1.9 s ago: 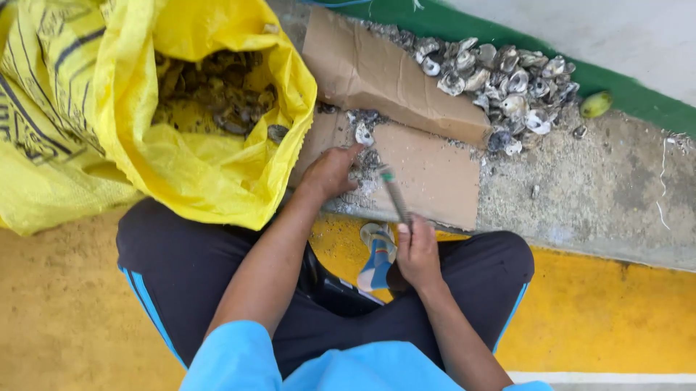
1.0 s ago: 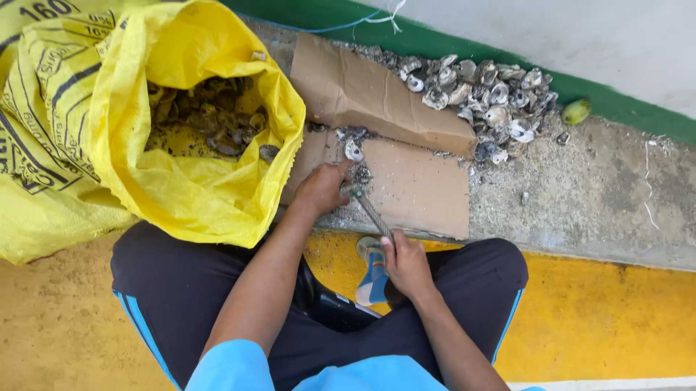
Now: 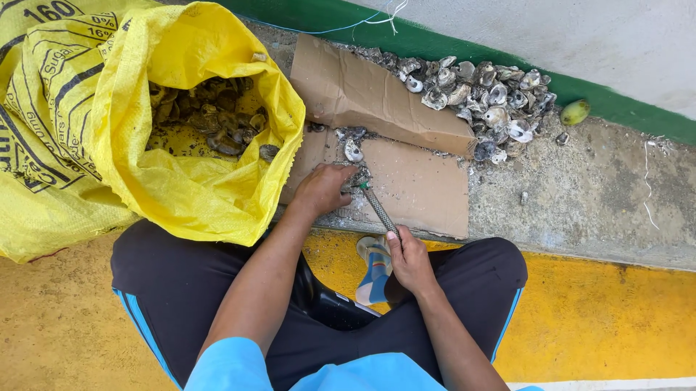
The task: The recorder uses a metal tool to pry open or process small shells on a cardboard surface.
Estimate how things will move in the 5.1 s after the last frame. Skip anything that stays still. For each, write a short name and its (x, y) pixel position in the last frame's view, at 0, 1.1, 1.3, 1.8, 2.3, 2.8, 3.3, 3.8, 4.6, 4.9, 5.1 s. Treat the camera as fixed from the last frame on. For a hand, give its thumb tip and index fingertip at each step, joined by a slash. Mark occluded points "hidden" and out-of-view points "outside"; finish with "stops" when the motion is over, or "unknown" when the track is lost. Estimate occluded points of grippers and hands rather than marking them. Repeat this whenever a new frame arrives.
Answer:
metal rod pick with green band: (380, 211) (376, 211) (376, 211) (376, 211) (378, 211) (385, 206) (381, 204) (408, 199) (400, 198) stops
left hand: (347, 200)/(356, 169) (346, 201)/(354, 169) (346, 201)/(355, 168) (346, 201)/(354, 168) (346, 201)/(354, 168) (344, 201)/(353, 169) (345, 198)/(357, 160) (353, 199)/(359, 168) (349, 176)/(359, 149) (360, 193)/(368, 164) (361, 195)/(364, 175)
right hand: (388, 233)/(390, 234) (387, 234)/(387, 235) (387, 234)/(386, 235) (387, 234)/(387, 235) (388, 234)/(388, 235) (395, 231)/(394, 229) (393, 229)/(393, 226) (412, 226)/(408, 226) (409, 224)/(402, 227) stops

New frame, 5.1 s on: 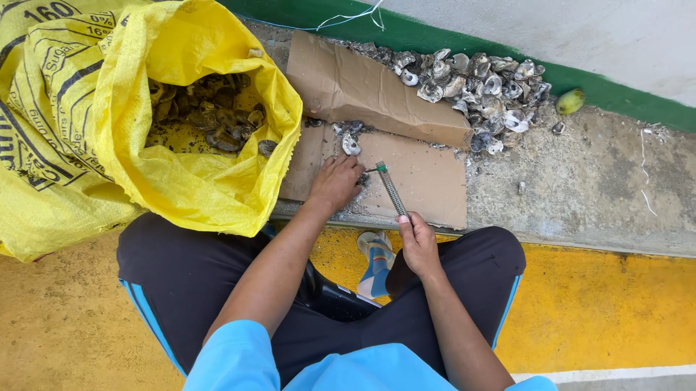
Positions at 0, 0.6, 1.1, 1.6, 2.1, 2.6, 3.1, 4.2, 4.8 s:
metal rod pick with green band: (393, 192) (383, 206) (388, 205) (403, 204) (387, 215) (402, 211) (419, 206) (413, 211) (388, 215)
small gray oyster shell: (362, 178) (349, 186) (361, 183) stops
left hand: (358, 190)/(360, 170) (345, 200)/(353, 178) (357, 199)/(371, 162) stops
right hand: (401, 217)/(398, 219) (396, 230)/(394, 232) (398, 232)/(397, 230) (407, 230)/(406, 225) (403, 240)/(403, 236) (410, 239)/(411, 235) (409, 236)/(408, 238) (407, 242)/(407, 240) (401, 238)/(404, 237)

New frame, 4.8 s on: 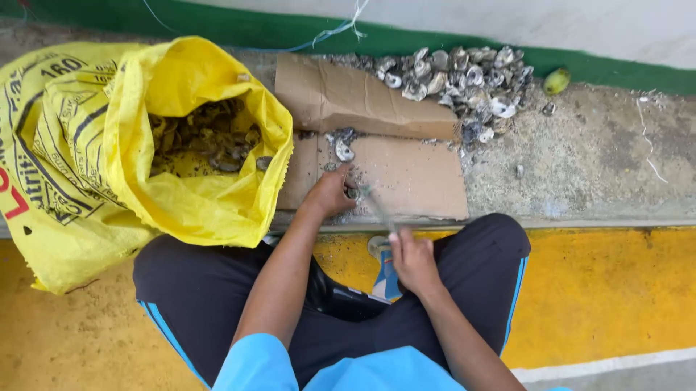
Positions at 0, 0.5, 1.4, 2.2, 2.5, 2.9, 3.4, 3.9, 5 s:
metal rod pick with green band: (381, 211) (378, 210) (386, 206) (381, 209) (380, 209) (393, 201) (388, 207) (382, 209) (386, 205)
left hand: (353, 201)/(351, 160) (351, 200)/(358, 171) (344, 202)/(344, 185) (350, 203)/(347, 187) stops

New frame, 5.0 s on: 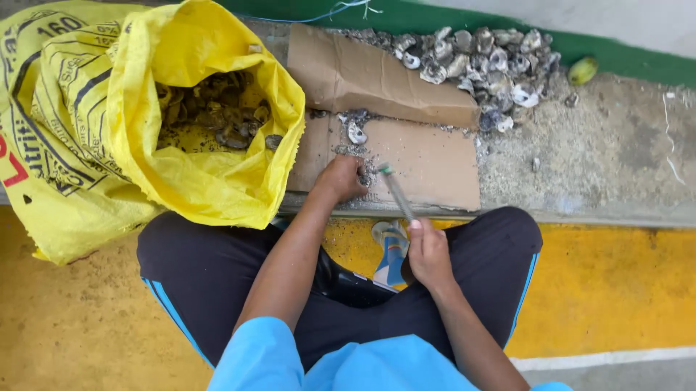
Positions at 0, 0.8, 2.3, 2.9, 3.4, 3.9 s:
metal rod pick with green band: (398, 194) (388, 195) (437, 181) (392, 192) (398, 187) (401, 177)
small gray oyster shell: (364, 175) (363, 168) (362, 171) (361, 169) (360, 167) (355, 162)
right hand: (414, 219)/(412, 223) (406, 221)/(406, 223) (444, 209)/(427, 217) (406, 219)/(405, 223) (402, 220)/(403, 222) (412, 212)/(408, 219)

